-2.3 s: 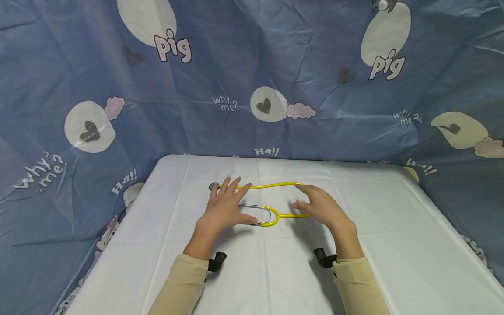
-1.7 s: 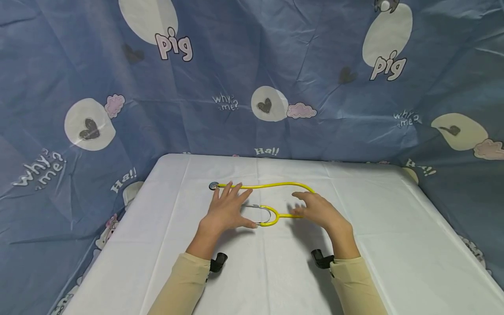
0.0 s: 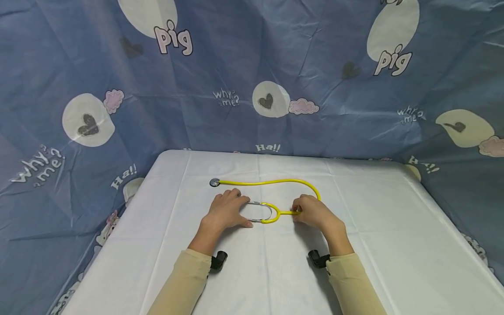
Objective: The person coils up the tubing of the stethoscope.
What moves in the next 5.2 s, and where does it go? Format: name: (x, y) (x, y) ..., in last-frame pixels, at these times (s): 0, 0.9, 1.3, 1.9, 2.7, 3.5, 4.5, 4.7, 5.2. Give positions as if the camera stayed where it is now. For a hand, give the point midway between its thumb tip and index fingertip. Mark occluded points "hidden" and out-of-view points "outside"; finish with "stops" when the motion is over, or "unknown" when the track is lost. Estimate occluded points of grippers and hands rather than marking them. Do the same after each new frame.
yellow stethoscope: (279, 213) (278, 213) (281, 205) (284, 199) (286, 193) (281, 188) (272, 188) stops
left hand: (245, 213) (245, 213) (247, 210) (251, 206) (252, 201) stops
right hand: (288, 216) (292, 213) (293, 207) (294, 205) (292, 200) (281, 203) (269, 213) (268, 214) (262, 214)

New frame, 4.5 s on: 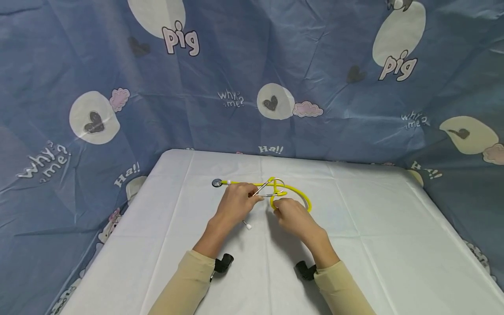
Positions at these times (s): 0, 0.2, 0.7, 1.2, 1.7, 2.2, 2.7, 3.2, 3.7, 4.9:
yellow stethoscope: (276, 190) (275, 190) (272, 192) (273, 194) (271, 202) (275, 214) (281, 218) (285, 219) (285, 219) (287, 214)
left hand: (254, 199) (253, 200) (254, 199) (254, 203) (255, 208) (262, 216) (266, 220) (268, 222) (269, 223) (271, 217)
right hand: (272, 215) (270, 216) (265, 215) (264, 216) (265, 214) (268, 210) (271, 207) (273, 204) (275, 203) (280, 198)

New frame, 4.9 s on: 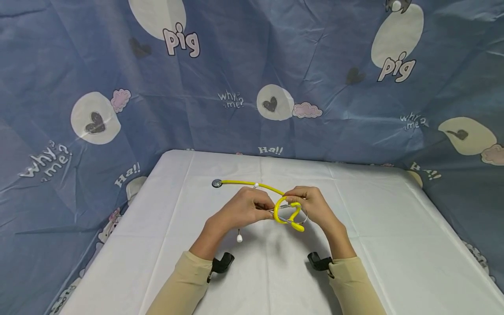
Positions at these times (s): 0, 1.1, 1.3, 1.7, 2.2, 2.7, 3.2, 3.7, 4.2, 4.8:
yellow stethoscope: (287, 214) (280, 189) (277, 187) (272, 183) (266, 182) (265, 185) (266, 190) (268, 199) (277, 211) (285, 219)
left hand: (271, 217) (264, 195) (261, 191) (257, 188) (254, 186) (251, 189) (250, 194) (252, 202) (264, 215) (271, 223)
right hand: (279, 198) (279, 201) (276, 200) (273, 203) (269, 209) (269, 213) (272, 218) (272, 214) (274, 210) (277, 207)

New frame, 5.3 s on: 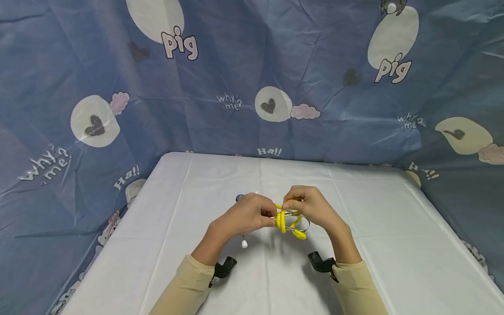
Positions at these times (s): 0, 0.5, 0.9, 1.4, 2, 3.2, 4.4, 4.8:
yellow stethoscope: (286, 220) (287, 220) (287, 210) (284, 201) (275, 189) (253, 177) (251, 186) (268, 200)
left hand: (273, 225) (276, 224) (275, 215) (271, 204) (262, 194) (242, 183) (238, 195) (251, 206)
right hand: (277, 207) (279, 204) (280, 199) (281, 199) (274, 200) (271, 210) (278, 210) (282, 196)

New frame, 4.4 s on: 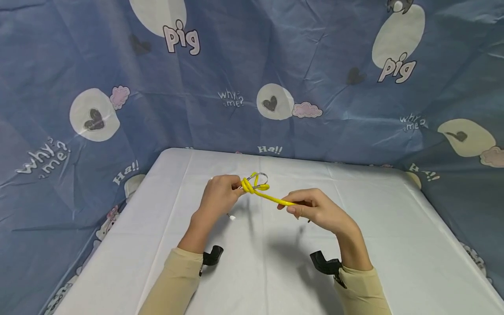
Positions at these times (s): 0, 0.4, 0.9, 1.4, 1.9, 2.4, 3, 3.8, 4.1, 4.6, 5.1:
yellow stethoscope: (252, 185) (268, 198) (279, 211) (288, 221) (293, 226) (286, 216) (272, 187) (262, 176) (259, 177) (253, 180) (257, 188)
left hand: (238, 193) (251, 205) (262, 214) (270, 223) (276, 228) (272, 219) (259, 194) (251, 184) (247, 185) (239, 189) (242, 196)
right hand: (279, 209) (283, 195) (283, 189) (289, 182) (291, 181) (286, 185) (280, 193) (271, 202) (269, 202) (270, 209) (280, 204)

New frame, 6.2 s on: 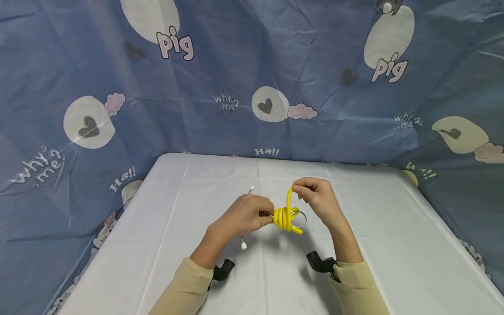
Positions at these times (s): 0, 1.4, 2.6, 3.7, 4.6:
yellow stethoscope: (285, 219) (276, 190) (262, 180) (268, 181) (279, 186)
left hand: (266, 221) (261, 198) (249, 192) (254, 193) (262, 196)
right hand: (287, 188) (281, 194) (269, 193) (282, 180) (282, 176)

